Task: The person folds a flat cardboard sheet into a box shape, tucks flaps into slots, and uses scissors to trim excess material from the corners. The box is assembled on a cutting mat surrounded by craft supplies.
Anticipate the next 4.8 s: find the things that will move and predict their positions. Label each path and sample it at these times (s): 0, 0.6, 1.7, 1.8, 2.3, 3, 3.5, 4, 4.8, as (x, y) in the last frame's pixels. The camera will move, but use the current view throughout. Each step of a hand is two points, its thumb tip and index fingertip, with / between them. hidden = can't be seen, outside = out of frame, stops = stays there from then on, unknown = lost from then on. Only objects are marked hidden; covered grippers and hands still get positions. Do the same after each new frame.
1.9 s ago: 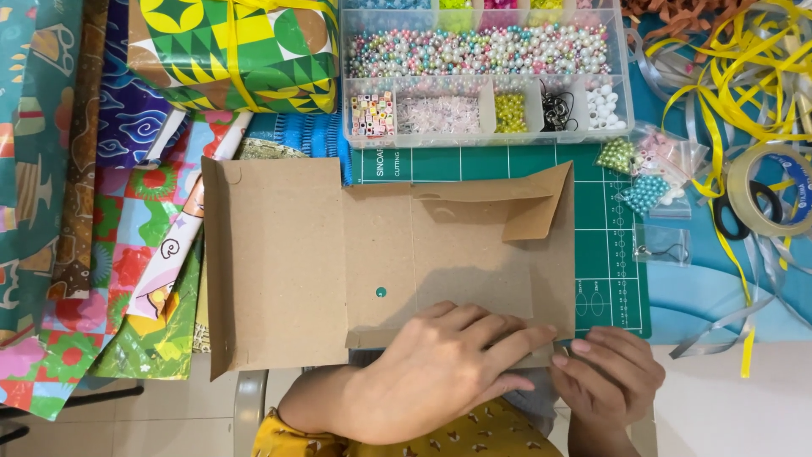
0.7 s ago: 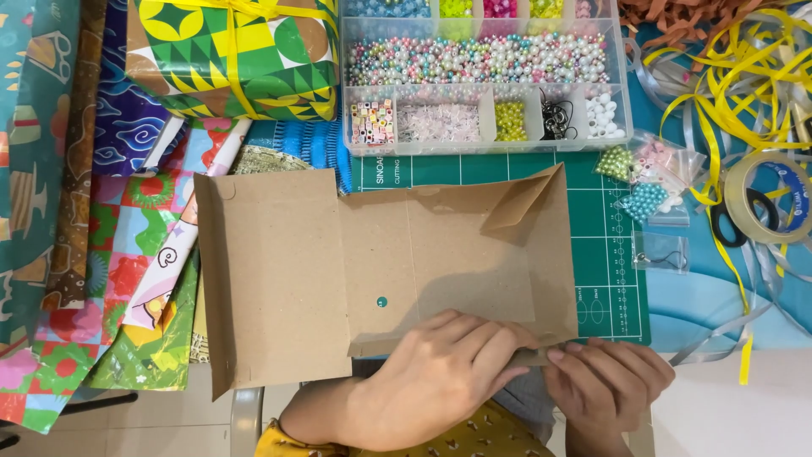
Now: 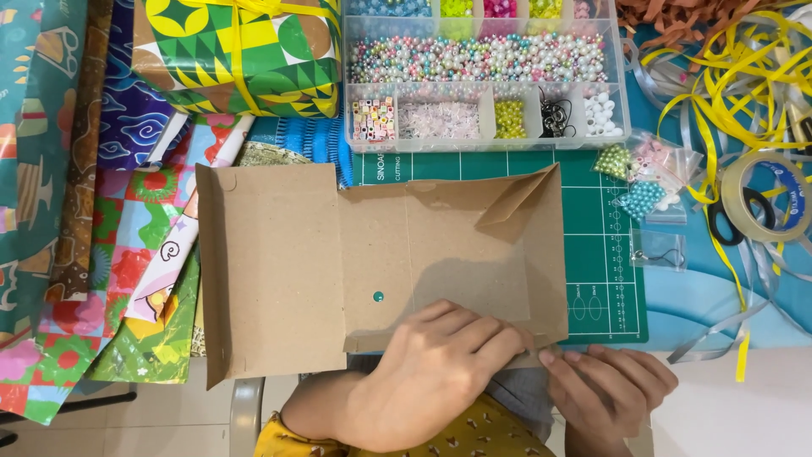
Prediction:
brown cardboard box: (383, 267) (383, 267) (389, 260) (387, 256) (391, 258) (417, 257) (439, 252) (442, 246) (446, 245)
left hand: (502, 341)/(515, 345) (550, 390)/(545, 339) (379, 390)/(366, 338) (360, 382)/(344, 329) (357, 337)/(344, 335) (425, 361)/(431, 338) (435, 355)/(449, 343) (451, 342)/(457, 322) (433, 338)/(450, 333)
right hand: (551, 353)/(546, 357) (543, 365)/(549, 365) (527, 331)/(532, 323) (507, 332)/(515, 321) (459, 344)/(459, 342) (450, 356)/(447, 362) (465, 348)/(459, 357) (475, 351)/(472, 348) (479, 349)/(481, 343)

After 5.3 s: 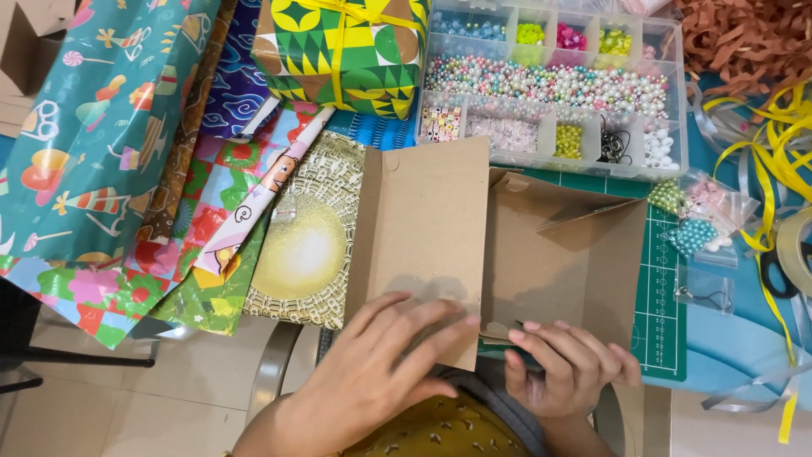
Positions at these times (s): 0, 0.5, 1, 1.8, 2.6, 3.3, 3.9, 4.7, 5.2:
brown cardboard box: (495, 251) (495, 253) (498, 259) (500, 240) (514, 234) (521, 227) (516, 231) (510, 235) (506, 234)
left hand: (463, 386)/(470, 319) (332, 327)/(347, 328) (362, 356)/(369, 336) (341, 343)/(389, 321) (396, 342)/(375, 293) (400, 339)/(386, 306) (413, 370)/(410, 303) (390, 325)/(408, 310) (373, 327)/(405, 324)
right hand: (507, 350)/(519, 332) (514, 328)/(506, 334) (404, 387)/(403, 362) (427, 372)/(414, 358) (433, 351)/(428, 336) (441, 342)/(438, 334) (446, 348)/(441, 341) (443, 359)/(430, 341) (425, 338)/(436, 331)

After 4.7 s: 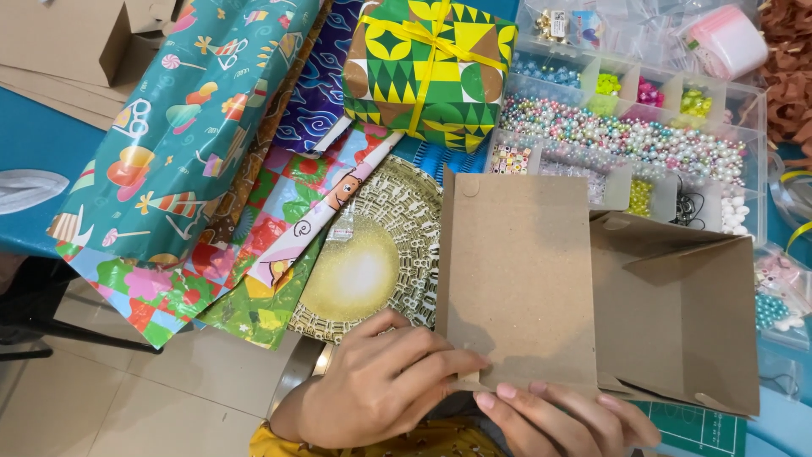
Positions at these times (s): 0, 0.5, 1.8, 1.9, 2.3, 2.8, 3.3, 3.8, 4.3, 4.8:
brown cardboard box: (594, 294) (589, 292) (674, 319) (678, 313) (672, 274) (717, 297) (671, 323) (667, 315) (666, 316) (646, 310)
left hand: (462, 373)/(479, 358) (446, 374)/(473, 372) (512, 263)/(545, 269) (517, 236)/(587, 259) (625, 215)/(688, 207) (592, 451)/(611, 424) (529, 381)/(555, 364) (575, 377)/(602, 380) (545, 420)/(571, 422) (581, 397)/(623, 385)
right hand: (504, 412)/(489, 390) (484, 385)/(494, 379) (747, 279)/outside (781, 251)/outside outside outside (788, 455)/outside (632, 404)/(649, 401) (688, 397)/(676, 402) (620, 405)/(627, 385)

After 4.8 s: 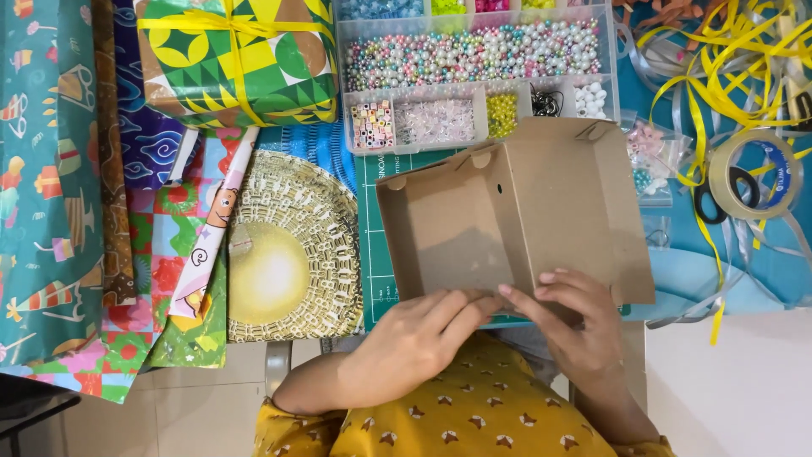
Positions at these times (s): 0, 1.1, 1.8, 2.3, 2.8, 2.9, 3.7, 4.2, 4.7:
left hand: (467, 318)/(493, 300) (495, 299)/(505, 294) (503, 301)/(507, 297) (506, 310)/(507, 302) (506, 304)/(496, 303) (506, 305)/(493, 308) (505, 312)/(491, 304) (502, 305)/(495, 302) (491, 293)/(484, 295)
right hand: (515, 303)/(514, 287) (507, 318)/(507, 324) (499, 321)/(508, 324) (508, 312)/(521, 314) (510, 305)/(515, 322) (509, 305)/(516, 322) (502, 318)/(513, 320) (497, 317)/(506, 324) (493, 317)/(501, 319)

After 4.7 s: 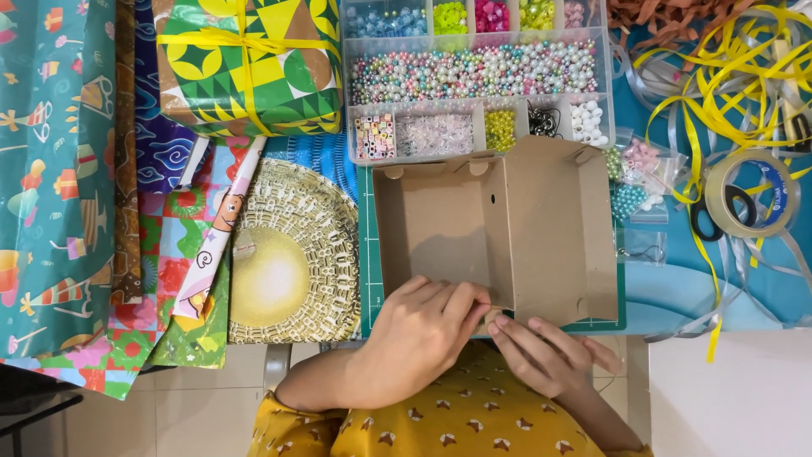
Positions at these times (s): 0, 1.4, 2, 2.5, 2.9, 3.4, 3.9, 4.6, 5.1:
brown cardboard box: (497, 231) (492, 241) (492, 245) (492, 245) (492, 245) (501, 241) (490, 247) (483, 246) (490, 240)
black-handled scissors: (723, 207) (723, 207) (723, 207) (739, 189) (721, 180) (732, 180) outside (503, 385) (498, 379)
left hand: (483, 302)/(476, 304) (486, 345)/(455, 333) outside/(465, 441) outside (475, 409)/(476, 397) (488, 349)/(474, 350) (468, 352)/(471, 361) (467, 355)/(447, 338) (470, 352)/(454, 334)
right hand: (486, 326)/(494, 329) (526, 352)/(521, 331) (753, 195)/(774, 180) (729, 200)/(748, 162) (720, 187)/(755, 165) (721, 191)/(743, 156) (789, 194)/(793, 161) (486, 413)/(503, 366) (480, 399)/(499, 357)

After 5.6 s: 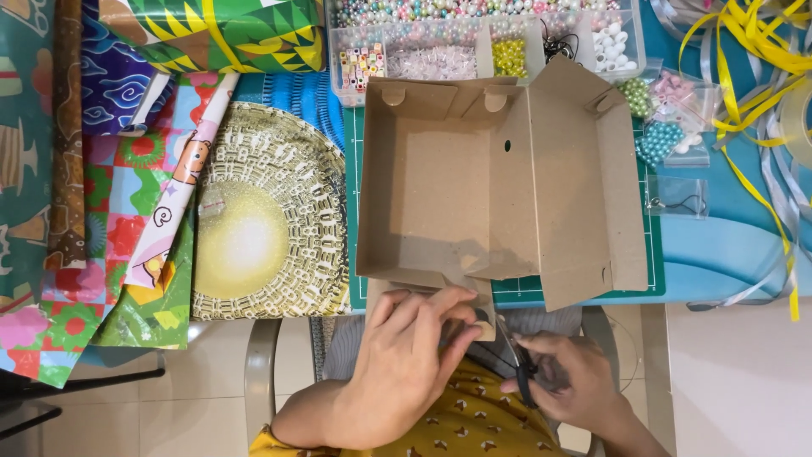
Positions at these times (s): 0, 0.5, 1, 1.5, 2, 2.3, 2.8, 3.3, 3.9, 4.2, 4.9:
brown cardboard box: (501, 188) (497, 186) (502, 198) (500, 202) (495, 200) (494, 199) (492, 198) (502, 208) (517, 211) (507, 211) (502, 214)
black-handled scissors: (520, 358) (521, 339) (529, 356) (576, 344) (562, 339) (564, 337) (561, 337) (741, 228) outside outside outside
left hand: (478, 326)/(455, 314) (472, 325)/(458, 320) (473, 357)/(481, 334) (462, 365)/(473, 345) (462, 359)/(470, 345) (461, 356)/(467, 344) (463, 358)/(470, 344) (460, 358)/(473, 333) (487, 332)/(490, 318) (474, 316)/(495, 295) (505, 299)/(496, 294)
right hand: (509, 380)/(523, 342) (484, 345)/(521, 316) (525, 358)/(536, 334) (601, 370)/(597, 329) (587, 364)/(592, 331) (589, 365)/(596, 332) (593, 360)/(590, 328) (760, 255)/(766, 199) outside (525, 347)/(540, 336) (506, 341)/(501, 331)

